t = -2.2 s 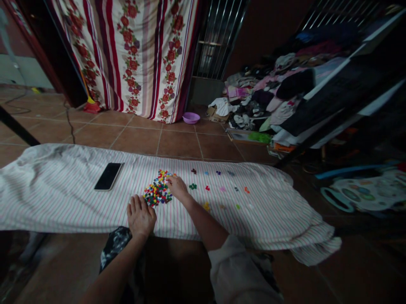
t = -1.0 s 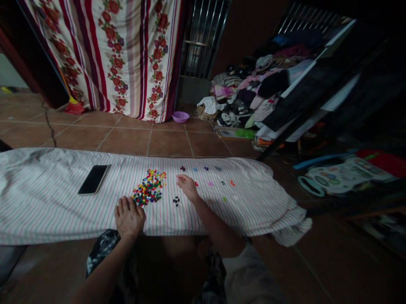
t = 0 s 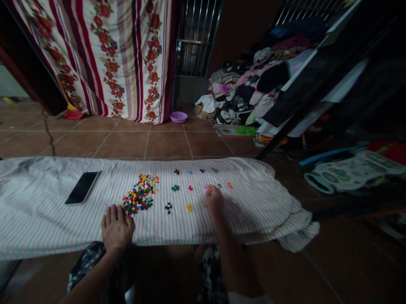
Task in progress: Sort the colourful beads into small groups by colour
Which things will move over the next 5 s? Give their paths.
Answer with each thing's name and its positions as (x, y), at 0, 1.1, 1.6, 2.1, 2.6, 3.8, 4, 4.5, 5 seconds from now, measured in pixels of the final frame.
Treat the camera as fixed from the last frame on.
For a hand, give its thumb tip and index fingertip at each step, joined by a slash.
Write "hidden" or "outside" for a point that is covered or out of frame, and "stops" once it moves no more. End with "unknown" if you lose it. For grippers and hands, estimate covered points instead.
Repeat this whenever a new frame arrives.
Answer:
small bead: hidden hidden hidden hidden hidden hidden hidden (141, 192) (150, 191)
right hand: (210, 192)/(207, 187) (206, 189)/(204, 184) (205, 188)/(204, 183) (205, 187)/(204, 183) (205, 183)/(206, 178) (142, 195)/(139, 196) (142, 195)/(139, 197) (143, 194)/(142, 195) (152, 195)/(148, 193)

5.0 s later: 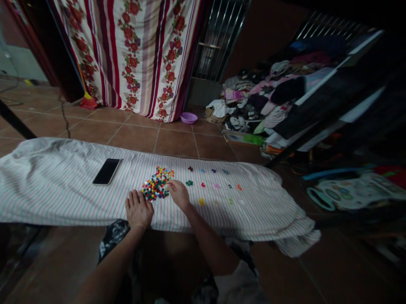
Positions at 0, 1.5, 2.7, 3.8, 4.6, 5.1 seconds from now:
small bead: (167, 183) (218, 185) hidden hidden hidden hidden
left hand: (147, 202)/(139, 192) (147, 202)/(139, 193) (147, 202)/(139, 192) (146, 202)/(139, 192) (154, 197)/(147, 187) (158, 201)/(158, 191)
right hand: (169, 186)/(166, 185) (220, 187)/(216, 185) (183, 211)/(176, 207) (168, 205)/(160, 201) stops

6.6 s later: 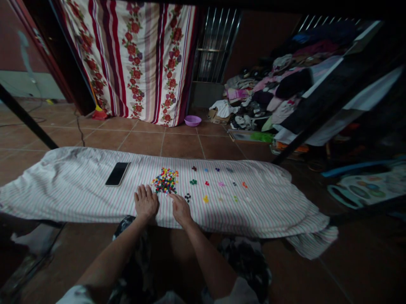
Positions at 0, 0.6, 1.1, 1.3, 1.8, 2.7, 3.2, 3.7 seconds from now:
small bead: hidden hidden hidden hidden hidden (158, 174) (168, 179) (196, 184)
left hand: (154, 194)/(147, 187) (162, 192)/(163, 185) (153, 192)/(147, 184) stops
right hand: (175, 203)/(168, 195) (175, 203)/(168, 196) (175, 203)/(168, 196) (175, 203)/(167, 197) (166, 185)/(162, 184) (159, 176)/(157, 177) (169, 184)/(166, 182) (195, 185)/(195, 184)

